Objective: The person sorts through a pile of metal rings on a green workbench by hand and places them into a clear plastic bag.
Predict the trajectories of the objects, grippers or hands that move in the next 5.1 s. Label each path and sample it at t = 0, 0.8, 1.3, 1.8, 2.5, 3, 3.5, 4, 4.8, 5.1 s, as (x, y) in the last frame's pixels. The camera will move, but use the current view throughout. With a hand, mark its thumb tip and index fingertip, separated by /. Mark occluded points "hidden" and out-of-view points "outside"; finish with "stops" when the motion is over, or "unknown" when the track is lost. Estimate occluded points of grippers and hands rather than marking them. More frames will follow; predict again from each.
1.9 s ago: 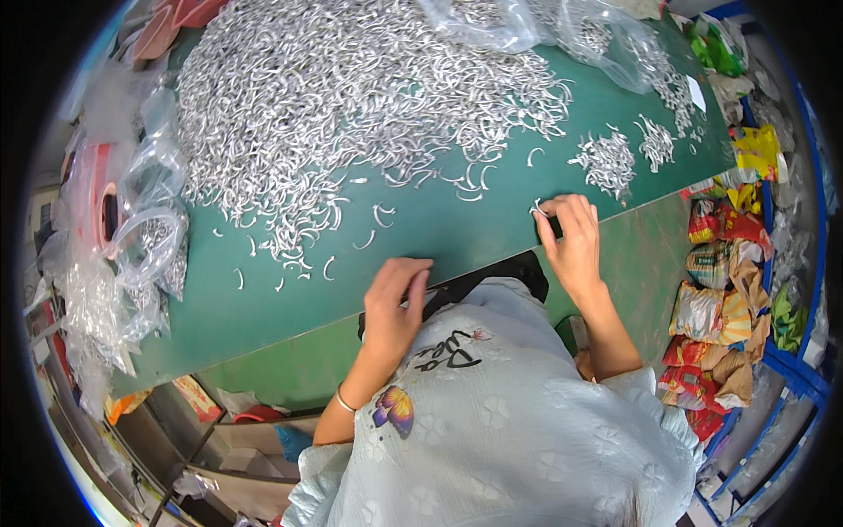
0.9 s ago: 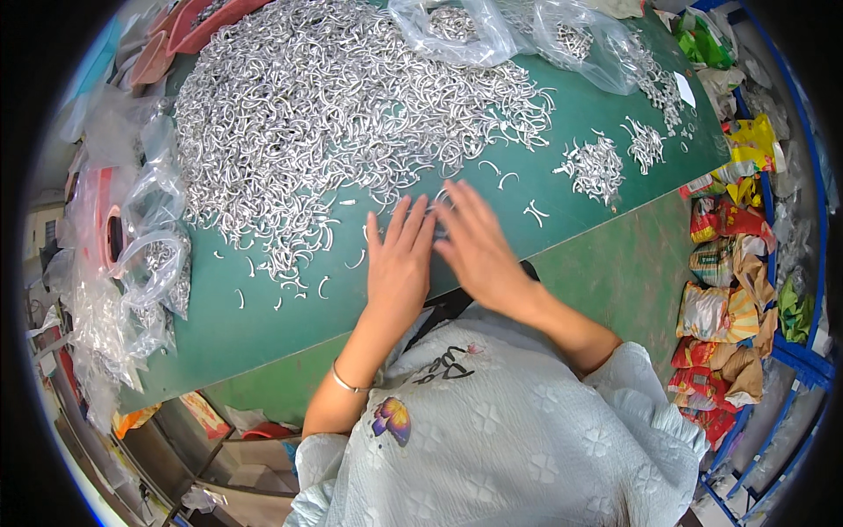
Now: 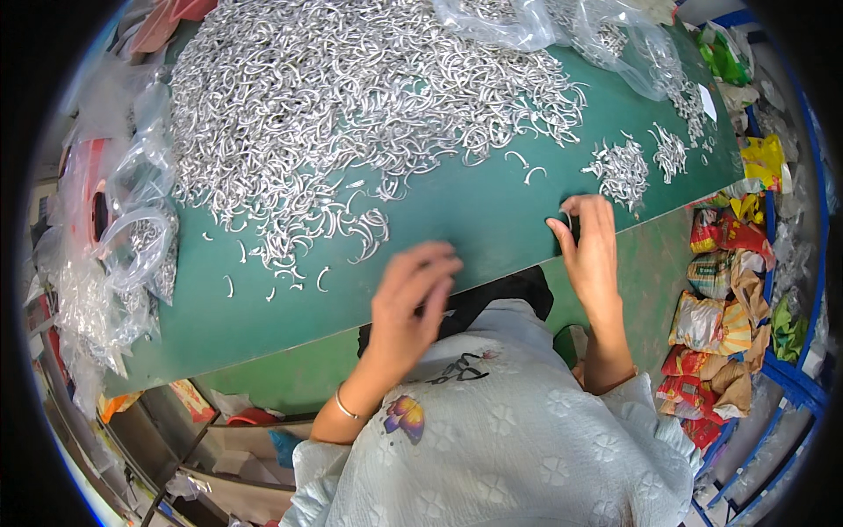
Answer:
small heap of silver metal pieces: (620, 171) (620, 171) (620, 171) (626, 173) (602, 174) (601, 188) (593, 205) (582, 239) (575, 259) (577, 262)
few curved silver metal pieces: (568, 217) (536, 301) hidden hidden hidden hidden hidden hidden hidden hidden
left hand: (443, 284)/(457, 267) (538, 261)/(550, 277) (687, 218)/(705, 193) (592, 186)/(608, 155) (579, 237)/(590, 243) (579, 218)/(609, 233) (573, 219)/(602, 231) (570, 222)/(599, 219) (574, 222)/(606, 223) (575, 229)/(609, 230)
right hand: (553, 223)/(565, 210) (558, 288)/(566, 274) (687, 173)/(682, 161) (662, 152)/(659, 141) (611, 165)/(597, 141) (585, 219)/(578, 168) (582, 241)/(569, 194) (577, 264)/(578, 233) (572, 269)/(571, 229) (575, 281)/(573, 262)

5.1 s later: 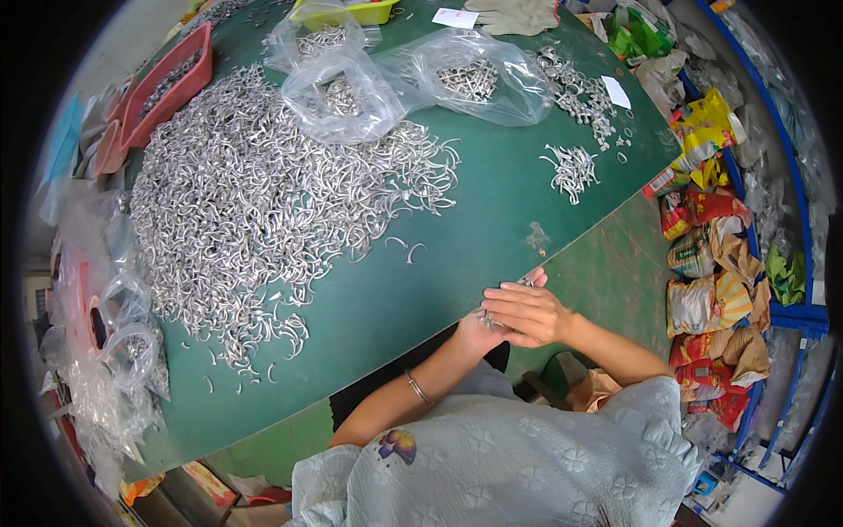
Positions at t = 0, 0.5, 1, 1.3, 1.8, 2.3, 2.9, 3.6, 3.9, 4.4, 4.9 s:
small heap of silver metal pieces: (501, 311) (506, 311) (516, 322) (441, 219) (312, 141) (282, 128) (293, 128) (342, 107) hidden hidden hidden
clear plastic bag of metal pieces: (342, 97) (342, 97) (342, 97) (342, 97) (342, 97) (342, 97) (349, 94) (356, 106) (352, 106) (352, 95) (358, 84)
left hand: (498, 277)/(532, 269) (492, 287)/(515, 281) (505, 286)/(526, 281) (421, 166)/(443, 153) (301, 115)/(318, 105) (275, 114)/(282, 99) (276, 114)/(275, 100) (315, 96)/(327, 85) (313, 84)/(330, 75) (325, 65)/(335, 50) (330, 100)/(319, 102)
right hand: (502, 330)/(495, 313) (482, 331)/(485, 323) (487, 352)/(497, 345) (427, 226)/(431, 215) (300, 121)/(293, 108) (249, 120)/(253, 114) (352, 110)/(348, 108) (400, 68)/(398, 65) (390, 88)/(390, 70) (393, 79)/(397, 74) (416, 64)/(419, 59)

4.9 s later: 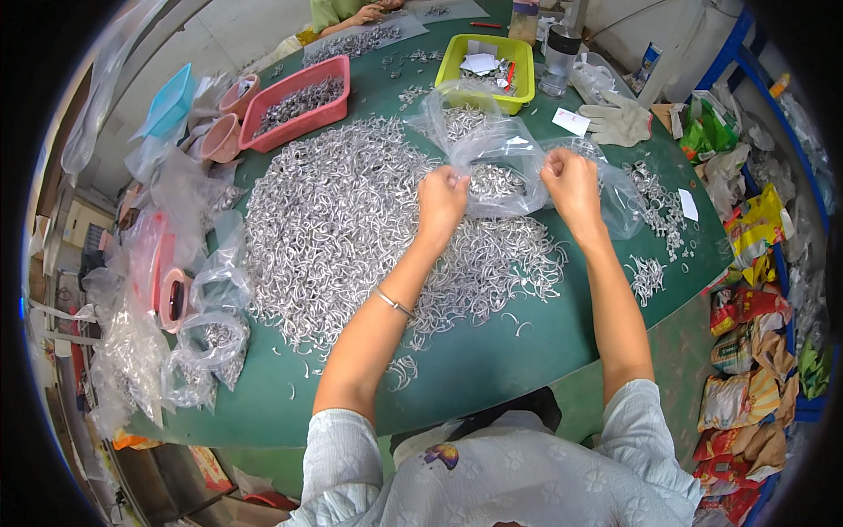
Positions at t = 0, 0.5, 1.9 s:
clear plastic bag of metal pieces: (498, 174) (490, 170) (443, 222)
left hand: (470, 179)/(459, 177) (467, 168)/(448, 157) (290, 399)/(282, 391)
right hand: (547, 169)/(548, 164) (548, 166)/(549, 154) (316, 394)/(306, 389)

